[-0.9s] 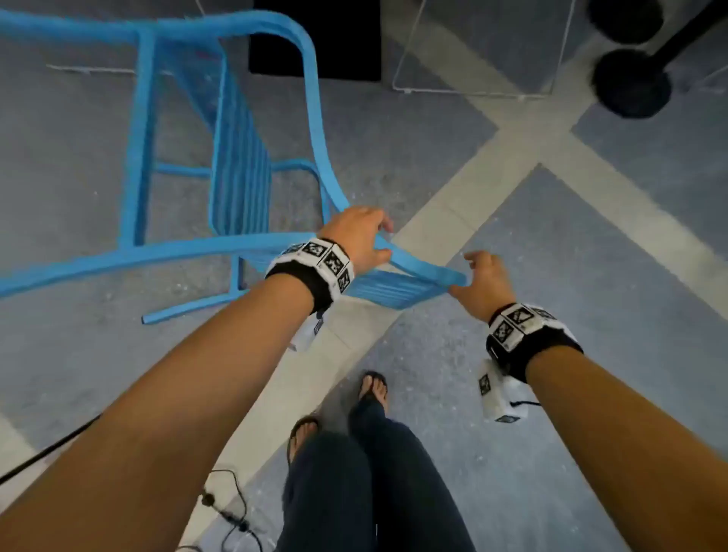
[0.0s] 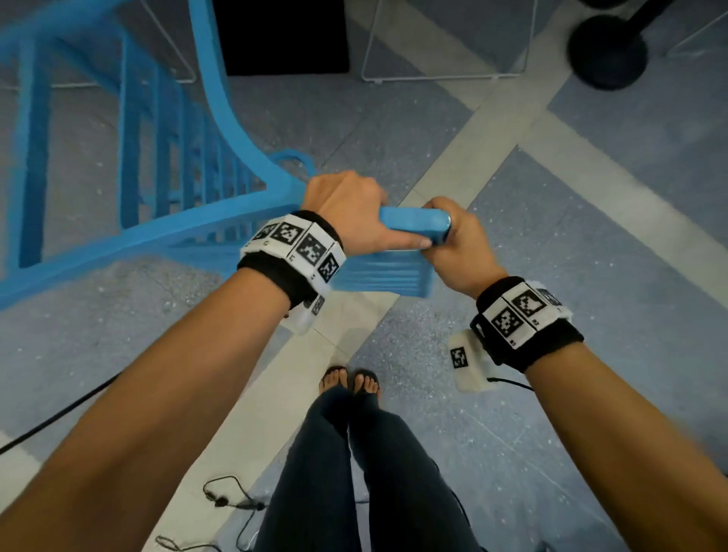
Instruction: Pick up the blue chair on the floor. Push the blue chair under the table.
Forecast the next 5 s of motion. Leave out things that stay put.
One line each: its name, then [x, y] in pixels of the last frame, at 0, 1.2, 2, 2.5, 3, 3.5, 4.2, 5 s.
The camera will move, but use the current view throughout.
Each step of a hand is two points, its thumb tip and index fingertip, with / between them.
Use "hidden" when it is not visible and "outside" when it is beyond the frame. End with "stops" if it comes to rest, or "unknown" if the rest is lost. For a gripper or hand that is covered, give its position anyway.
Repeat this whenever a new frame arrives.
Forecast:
blue slatted chair: [199, 182] outside [97, 507] [126, 400] [90, 94] outside outside outside
left hand: [431, 244]/[370, 232] outside outside outside/[7, 476] outside outside outside outside
right hand: [421, 244]/[420, 231] [250, 443]/[295, 415] [280, 538]/[347, 477] [373, 409]/[395, 411] [305, 126]/[328, 157] outside outside outside

